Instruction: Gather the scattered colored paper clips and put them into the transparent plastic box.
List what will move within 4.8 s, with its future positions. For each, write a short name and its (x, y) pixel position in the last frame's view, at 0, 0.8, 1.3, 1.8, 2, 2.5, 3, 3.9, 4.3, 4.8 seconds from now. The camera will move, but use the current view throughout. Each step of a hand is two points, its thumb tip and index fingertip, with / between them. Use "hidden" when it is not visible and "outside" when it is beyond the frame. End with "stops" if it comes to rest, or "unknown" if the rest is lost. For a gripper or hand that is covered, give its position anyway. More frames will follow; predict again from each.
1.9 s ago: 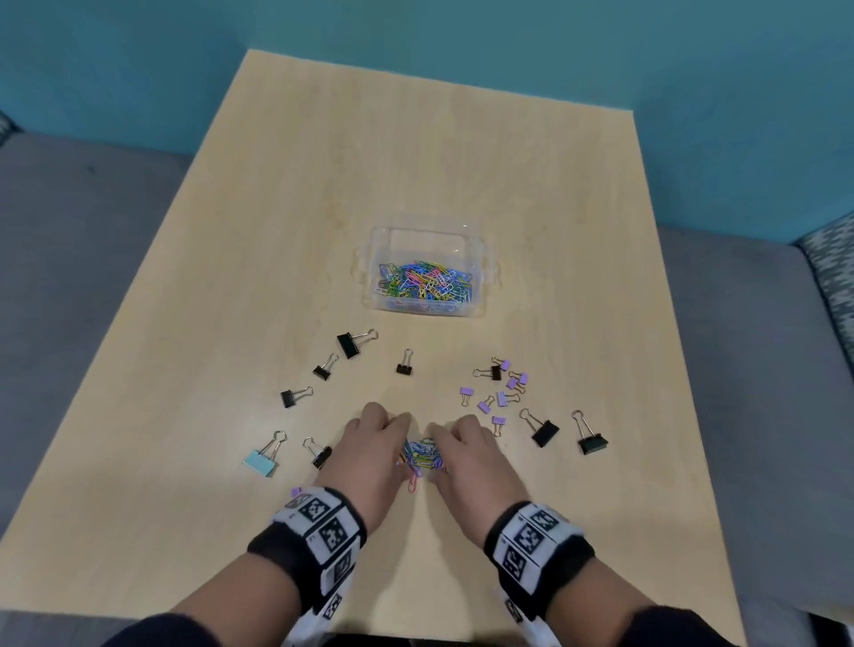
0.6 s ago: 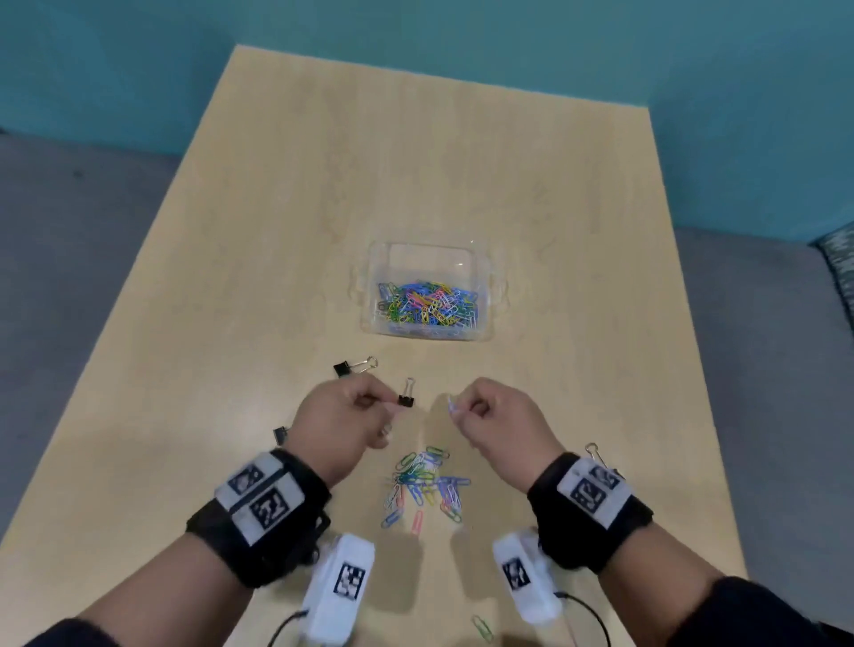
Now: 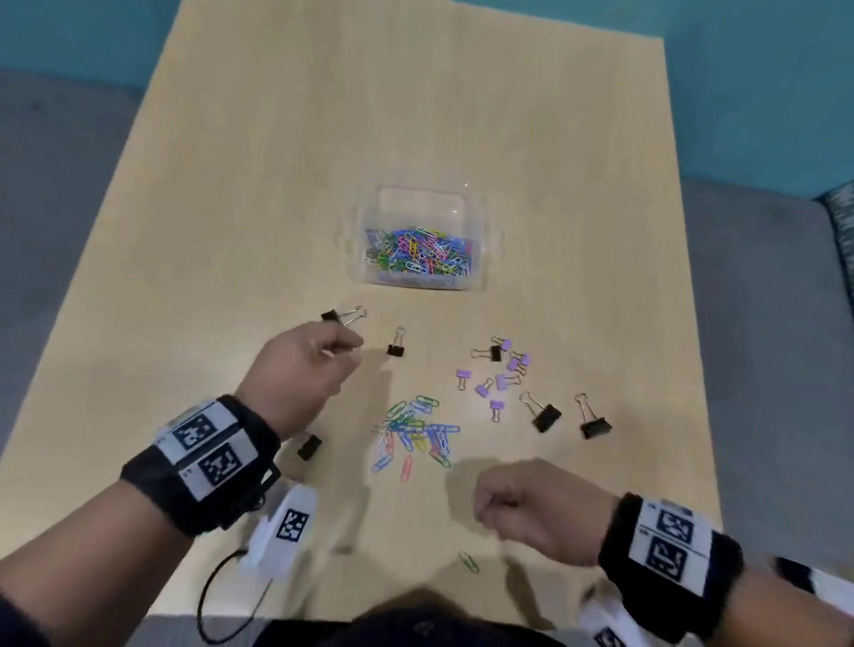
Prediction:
left hand: (354, 356)/(362, 352) (400, 459)/(398, 394) (380, 425)/(391, 427) (388, 398)/(387, 402) (387, 282)/(387, 283) (378, 391)/(397, 380) (382, 463)/(393, 444) (382, 430)/(392, 429) (395, 409)/(384, 422) (403, 241)/(401, 234)
right hand: (492, 513)/(488, 520) (429, 469)/(439, 402) (448, 426)/(430, 421) (441, 403)/(438, 403) (455, 286)/(452, 284) (454, 401)/(431, 384) (467, 480)/(436, 442) (438, 427)/(429, 429) (446, 422)/(446, 429) (448, 249)/(450, 238)

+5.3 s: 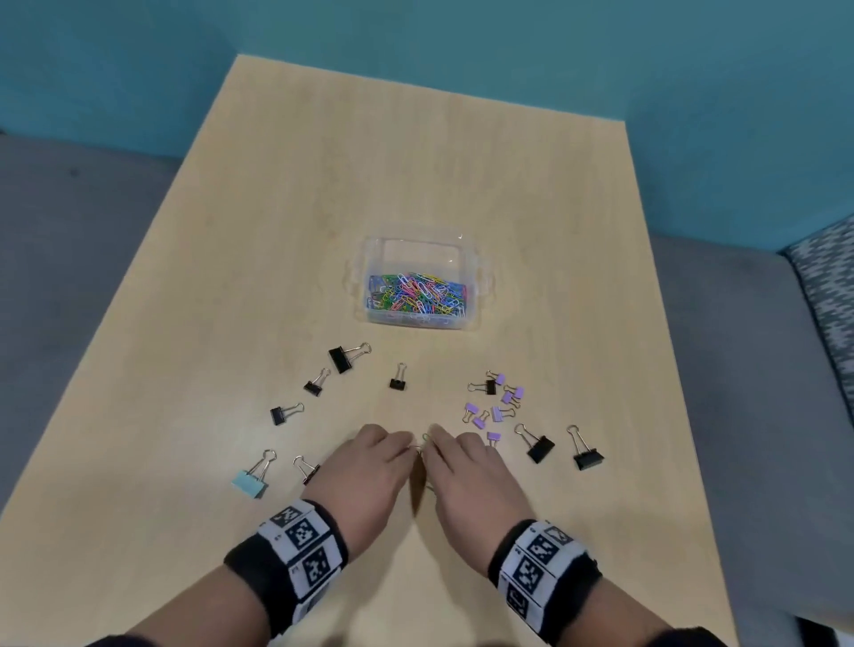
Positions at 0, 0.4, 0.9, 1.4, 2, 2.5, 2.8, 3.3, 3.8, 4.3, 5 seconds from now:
bunch of colored paper clips: (414, 466) (415, 470) (410, 448) (418, 453) (414, 460) (414, 460) (416, 447) (414, 438) (415, 438) (416, 443) (416, 450)
left hand: (389, 489)/(412, 460) (391, 485)/(394, 442) (384, 450)/(397, 450) (387, 442)/(388, 446) (406, 278)/(399, 273) (379, 485)/(384, 436) (395, 451)/(391, 443) (386, 442)/(394, 443) (407, 433)/(407, 422) (400, 435)/(410, 422) (392, 329)/(384, 326)
right hand: (454, 499)/(433, 452) (435, 492)/(433, 448) (442, 463)/(421, 447) (447, 447)/(441, 451) (442, 281)/(443, 275) (452, 488)/(442, 442) (432, 451)/(433, 448) (439, 444)/(432, 447) (452, 448)/(444, 450) (462, 477)/(442, 460) (467, 331)/(461, 332)

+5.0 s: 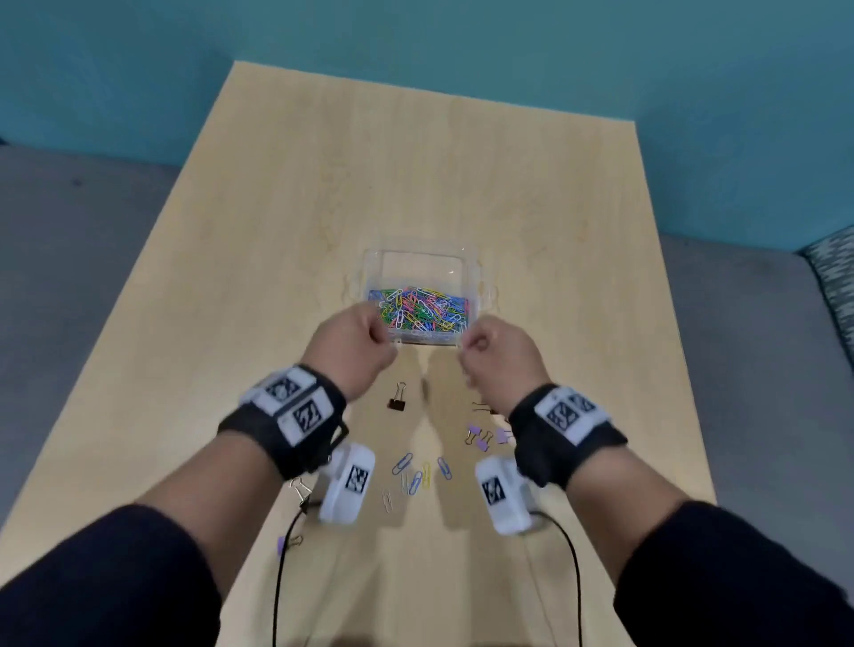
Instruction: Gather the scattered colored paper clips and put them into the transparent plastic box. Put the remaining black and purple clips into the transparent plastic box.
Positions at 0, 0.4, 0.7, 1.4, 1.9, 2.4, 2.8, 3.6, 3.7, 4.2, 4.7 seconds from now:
bunch of colored paper clips: (418, 476) (418, 476) (418, 476) (415, 472) (426, 488) (423, 495) hidden hidden hidden hidden hidden
left hand: (391, 350)/(382, 348) (383, 394)/(386, 384) (389, 491)/(399, 451) (410, 469)/(411, 462) (401, 478)/(412, 473) (379, 498)/(391, 503) (393, 324)/(397, 318) (390, 512)/(411, 501) (381, 549)/(405, 515) (383, 312)/(382, 307) (345, 396)/(336, 375)
right hand: (468, 351)/(461, 353) (461, 401)/(449, 393) (428, 496)/(433, 461) (451, 477)/(430, 470) (472, 497)/(448, 488) (469, 495)/(452, 489) (458, 320)/(452, 316) (439, 461)/(424, 457) (437, 465)/(420, 459) (456, 311)/(448, 301) (513, 395)/(508, 389)

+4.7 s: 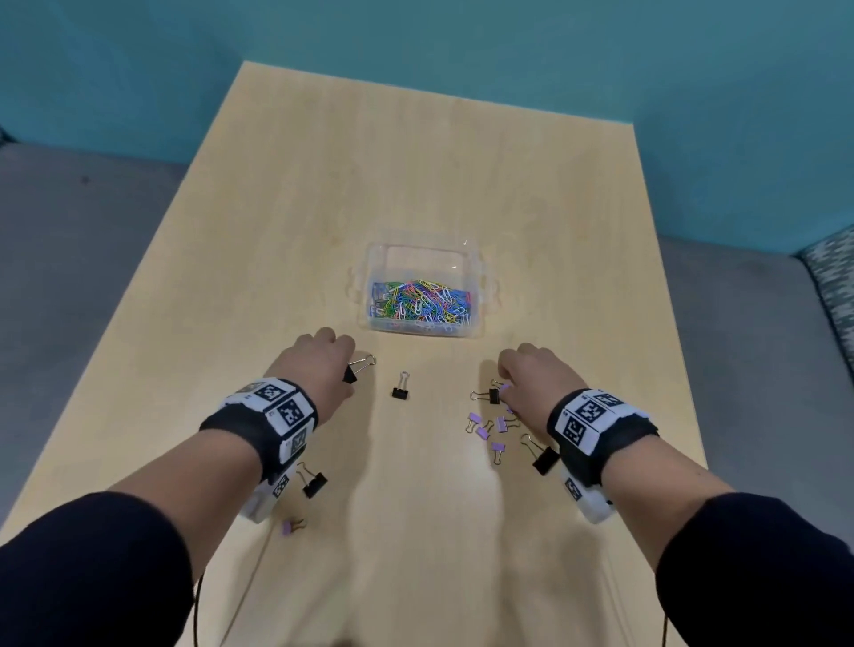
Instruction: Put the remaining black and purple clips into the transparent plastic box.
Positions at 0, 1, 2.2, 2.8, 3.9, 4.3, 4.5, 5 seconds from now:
large black binder clip: (354, 370) (314, 385) (404, 262) stops
medium black binder clip: (284, 424) (284, 424) (284, 424) (287, 418) hidden hidden hidden (349, 286)
medium black binder clip: (312, 483) (312, 483) (312, 483) (312, 483) (320, 483) (330, 419) (335, 386) (347, 302)
small black binder clip: (490, 396) (490, 396) (434, 256) (415, 276) (415, 276) (415, 276) (415, 276) hidden
small purple binder clip: (504, 388) hidden (452, 265) (437, 268) stops
small purple binder clip: (498, 450) (498, 450) (498, 450) (498, 450) (498, 450) (499, 402) (500, 377) (503, 311)
left hand: (349, 385)/(340, 364) (336, 395)/(299, 386) (415, 246)/(408, 238) (303, 423)/(285, 405) (308, 455)/(296, 463) (325, 471)/(313, 473) (317, 472)/(306, 472) (358, 269)/(366, 279)
right hand: (513, 385)/(509, 380) (526, 383)/(508, 386) (446, 245)/(439, 247) (519, 409)/(515, 402) (526, 408)/(529, 419) (490, 441)/(501, 447) (498, 442)/(500, 449) (496, 278)/(492, 288)

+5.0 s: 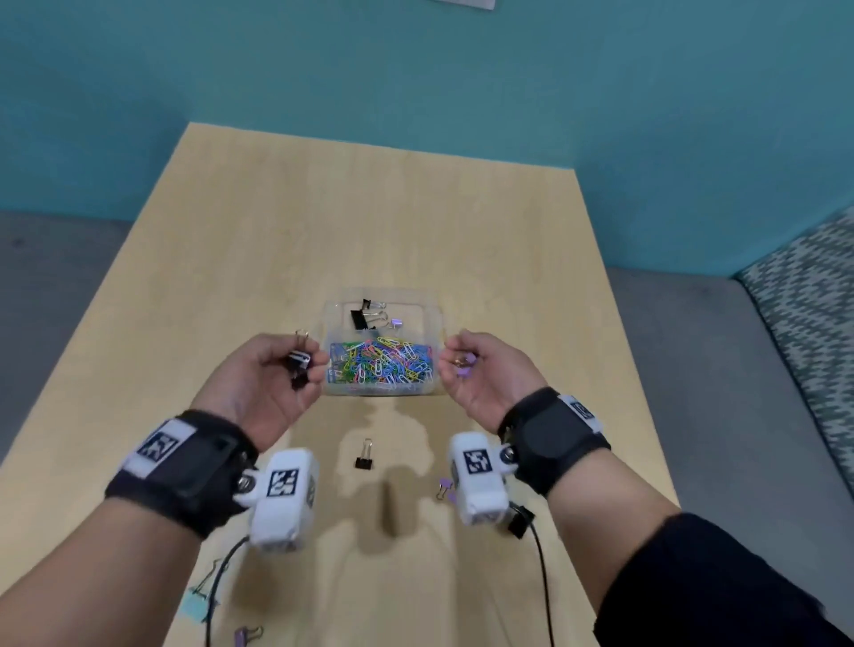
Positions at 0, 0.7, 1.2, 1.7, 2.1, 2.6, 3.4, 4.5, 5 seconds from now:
teal binder clip: (199, 602) (199, 602) (199, 602) (199, 602) (202, 587) hidden hidden hidden (385, 326)
left hand: (307, 344)/(317, 352) (349, 278)/(353, 279) (326, 394)/(336, 350) (212, 479)/(212, 461) (221, 605)/(192, 591) (180, 605)/(174, 601) (266, 611)/(242, 614) (309, 332)/(319, 326) (366, 293)/(368, 291)
right hand: (454, 337)/(450, 348) (404, 266)/(407, 280) (492, 453)/(474, 442) (515, 485)/(478, 465) (500, 471)/(492, 478) (517, 472)/(508, 470) (476, 475)/(479, 470) (443, 305)/(440, 300) (451, 493)/(439, 472)

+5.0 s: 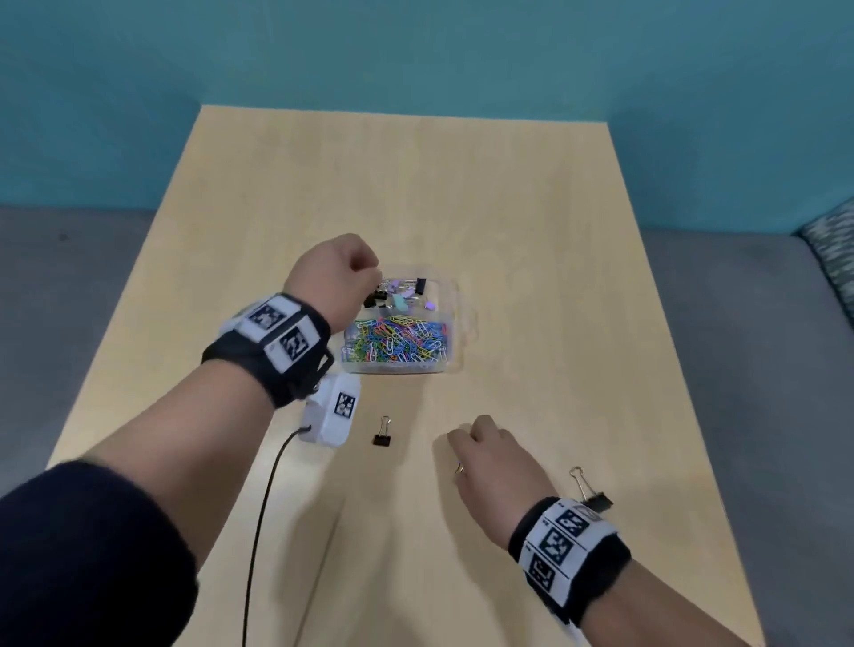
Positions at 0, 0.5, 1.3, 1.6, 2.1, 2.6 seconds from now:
large black binder clip: hidden hidden (538, 490) (533, 493) (514, 395) (415, 279)
left hand: (375, 271)/(377, 270) (398, 440)/(379, 427) (483, 478)/(450, 468) (477, 470)/(462, 463) (446, 414)/(433, 421) (362, 296)/(342, 286)
right hand: (469, 471)/(457, 450) (460, 462)/(457, 454) (535, 500)/(556, 487) (542, 506)/(554, 496) (511, 402)/(520, 400) (399, 257)/(402, 267)

